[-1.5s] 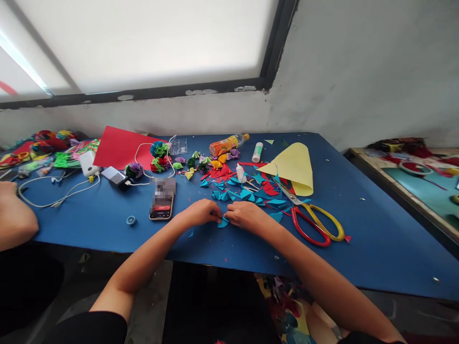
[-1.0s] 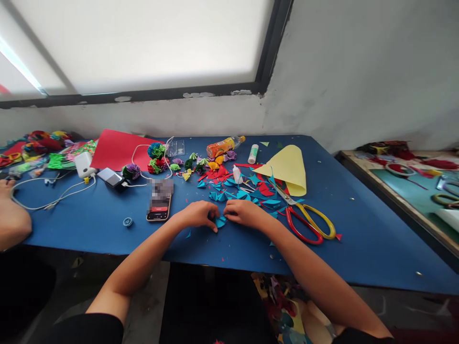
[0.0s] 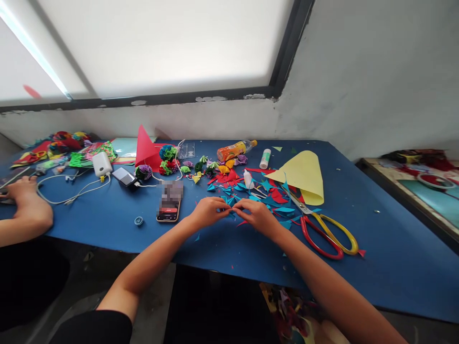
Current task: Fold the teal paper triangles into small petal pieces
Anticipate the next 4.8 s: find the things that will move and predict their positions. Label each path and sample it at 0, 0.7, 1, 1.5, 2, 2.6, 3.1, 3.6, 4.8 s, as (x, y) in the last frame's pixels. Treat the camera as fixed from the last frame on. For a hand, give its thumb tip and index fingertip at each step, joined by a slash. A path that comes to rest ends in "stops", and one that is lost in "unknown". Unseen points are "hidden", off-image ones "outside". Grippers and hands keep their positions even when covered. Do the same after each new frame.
left hand: (230, 209)/(231, 211) (230, 203)/(231, 202) (232, 207)/(235, 206) (231, 206)/(234, 205) (232, 210)/(238, 206) (231, 207)/(233, 205) (231, 208)/(233, 204) (233, 208)/(233, 206) (233, 215)/(229, 213)

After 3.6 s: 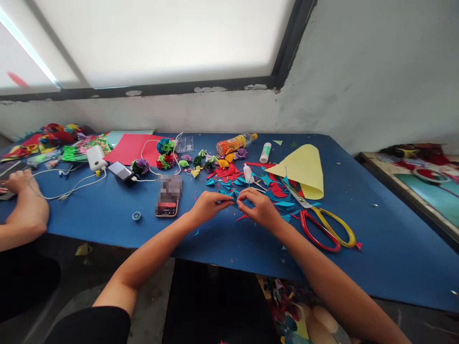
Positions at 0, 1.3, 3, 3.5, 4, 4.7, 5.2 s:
teal pleated paper petal: (235, 201) (231, 205) (235, 197) (227, 191) (226, 194) (230, 196) (226, 204)
left hand: (233, 202)/(232, 200) (233, 209)/(229, 208) (234, 200)/(231, 197) (229, 194)/(226, 191) (228, 191)/(228, 190) (230, 200)/(230, 196) (230, 208)/(227, 201)

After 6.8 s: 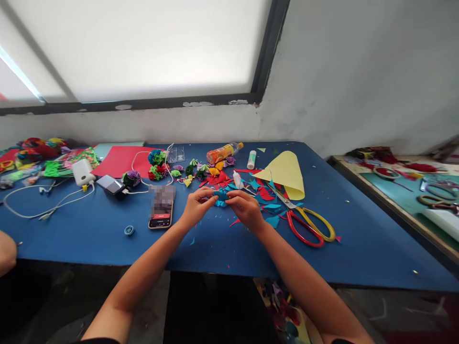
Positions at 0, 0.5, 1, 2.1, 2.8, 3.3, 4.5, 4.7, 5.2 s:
teal pleated paper petal: (222, 196) (222, 199) (220, 204) (218, 219) (220, 220) (221, 219) (220, 204) (220, 203) (222, 199)
left hand: (219, 196)/(219, 197) (224, 203)/(218, 203) (227, 213)/(215, 209) (215, 216)/(214, 219) (216, 216)/(218, 217) (217, 218)/(215, 223) (219, 205)/(220, 207) (220, 205)/(221, 207) (219, 202)/(221, 200)
right hand: (228, 201)/(225, 205) (228, 202)/(225, 207) (227, 207)/(225, 216) (222, 216)/(223, 220) (222, 216)/(219, 218) (228, 214)/(221, 219) (221, 204)/(220, 206) (222, 204)/(220, 206) (224, 198)/(223, 200)

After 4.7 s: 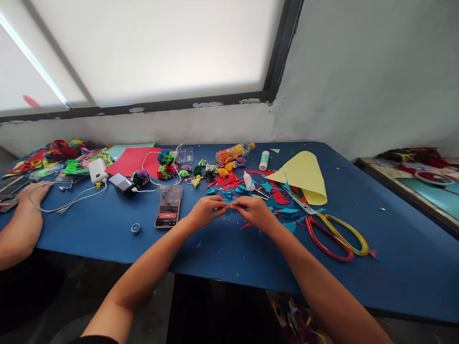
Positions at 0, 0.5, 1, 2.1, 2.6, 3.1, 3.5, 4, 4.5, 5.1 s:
left hand: (229, 207)/(230, 210) (227, 204)/(230, 202) (228, 205)/(230, 202) (232, 209)/(229, 209) (232, 212)/(225, 215) (233, 210)/(228, 210) (231, 205)/(233, 206) (231, 210)/(224, 212) (218, 197)/(220, 194) (213, 198)/(214, 189)
right hand: (231, 206)/(229, 208) (234, 200)/(232, 202) (233, 200)/(231, 201) (233, 204)/(230, 207) (230, 210)/(228, 214) (234, 204)/(232, 207) (236, 201)/(234, 204) (231, 205)/(229, 211) (243, 191)/(241, 194) (253, 189)/(249, 188)

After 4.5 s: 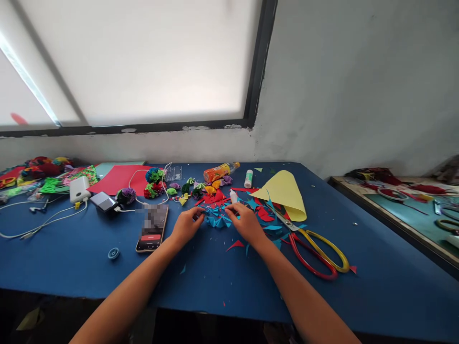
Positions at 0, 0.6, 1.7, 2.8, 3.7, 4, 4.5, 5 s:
left hand: (204, 215)/(206, 211) (199, 215)/(200, 206) (207, 217)/(210, 213) (216, 242)/(217, 241) (218, 242)/(220, 243) (217, 244)/(219, 246) (216, 247)/(217, 249) (214, 250)/(214, 250)
right hand: (227, 208)/(225, 211) (237, 205)/(234, 205) (223, 209)/(219, 205) (262, 193)/(278, 181) (224, 242)/(222, 243) (225, 243)/(220, 244) (228, 242)/(222, 247) (231, 240)/(226, 244)

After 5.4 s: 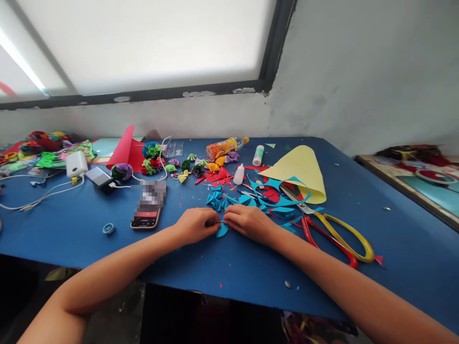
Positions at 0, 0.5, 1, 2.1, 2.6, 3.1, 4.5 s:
teal rounded paper piece: (222, 228) (220, 219) (222, 213) (224, 211) (224, 213) (224, 213) (220, 225)
left hand: (217, 225)/(218, 225) (220, 215)/(221, 218) (220, 214)/(223, 217) (222, 212)/(225, 211) (223, 213)/(224, 214) (224, 217)/(226, 217) (223, 225)/(216, 226)
right hand: (226, 220)/(226, 222) (226, 215)/(223, 216) (224, 215)/(221, 217) (228, 209)/(227, 213) (226, 212)/(226, 216) (226, 210)/(226, 214) (222, 221)/(221, 228)

